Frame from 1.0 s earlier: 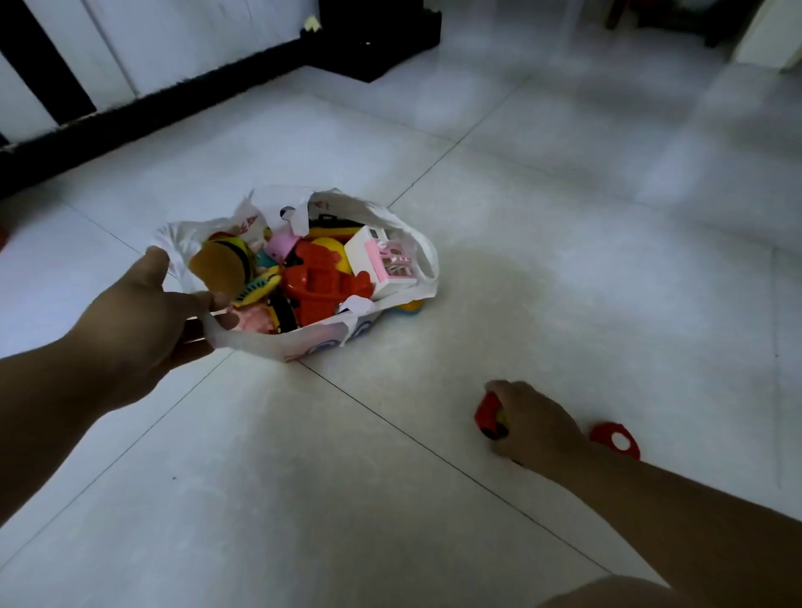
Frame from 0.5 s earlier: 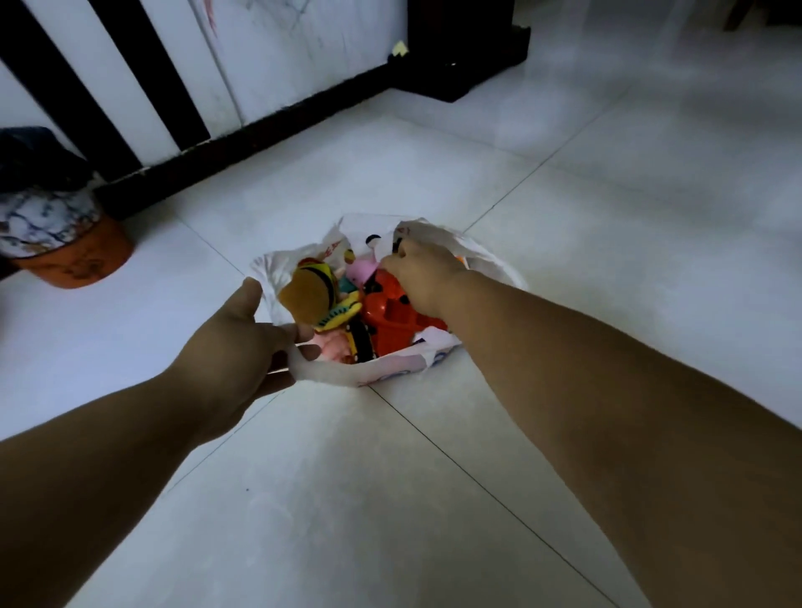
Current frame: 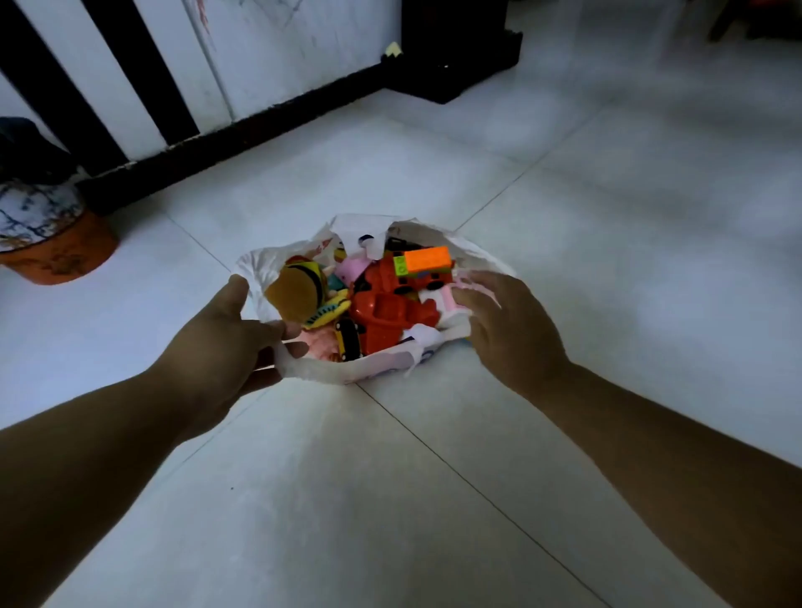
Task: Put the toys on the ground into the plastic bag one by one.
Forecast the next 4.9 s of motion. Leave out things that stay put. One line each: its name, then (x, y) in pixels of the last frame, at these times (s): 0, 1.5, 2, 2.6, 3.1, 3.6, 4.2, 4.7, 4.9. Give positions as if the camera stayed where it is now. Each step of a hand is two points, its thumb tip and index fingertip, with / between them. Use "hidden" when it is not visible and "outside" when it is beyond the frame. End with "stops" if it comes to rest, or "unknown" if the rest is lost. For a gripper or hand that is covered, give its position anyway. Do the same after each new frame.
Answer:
white plastic bag: (370, 301) (364, 300) (322, 282) (270, 379) (295, 372) (279, 358) (298, 367) (273, 432) (247, 454)
yellow and blue rounded toy: (467, 328) (467, 328) (467, 328) (467, 328) (467, 328) (450, 333) (389, 164) (204, 353) (179, 372)
left hand: (289, 326)/(266, 273) (286, 319)/(252, 267) (170, 198)/(164, 163) (110, 313)/(86, 263) (155, 287)/(141, 238) (144, 278)/(122, 217) (152, 309)/(135, 240) (141, 375)/(121, 297) (121, 387)/(85, 304)
right hand: (476, 309)/(462, 284) (474, 282)/(499, 226) (406, 108)/(407, 123) (325, 215)/(319, 212) (422, 275)/(436, 251) (460, 336)/(448, 300) (378, 211)/(397, 140) (274, 370)/(287, 330) (264, 379)/(294, 332)

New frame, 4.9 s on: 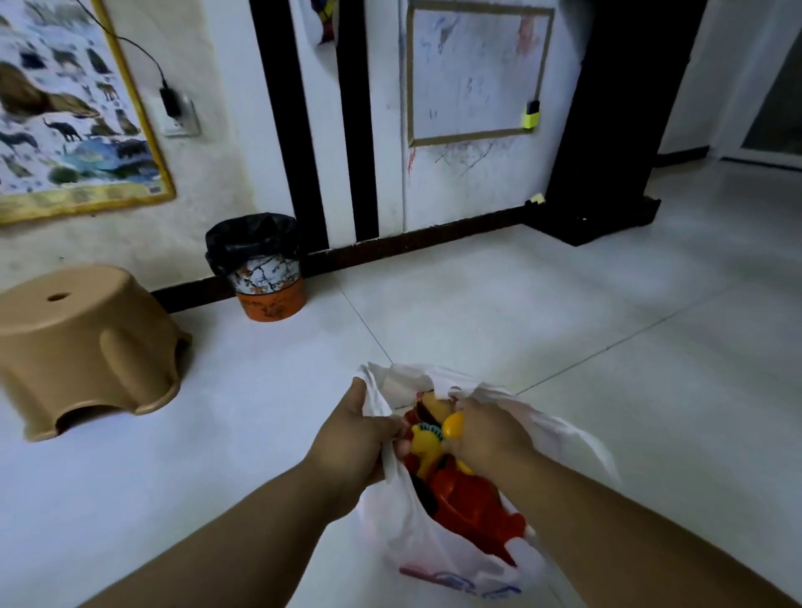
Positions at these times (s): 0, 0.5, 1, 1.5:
white plastic bag: (457, 495) (472, 481) (434, 456) (452, 474)
yellow and blue rounded toy: (454, 427) (448, 448) stops
left hand: (399, 424)/(382, 366) (380, 415)/(362, 371) (367, 389)/(344, 353) (389, 423)/(376, 416)
right hand: (438, 446)/(459, 416) (584, 455)/(587, 419) (507, 348)/(501, 330) (510, 397)/(526, 367)

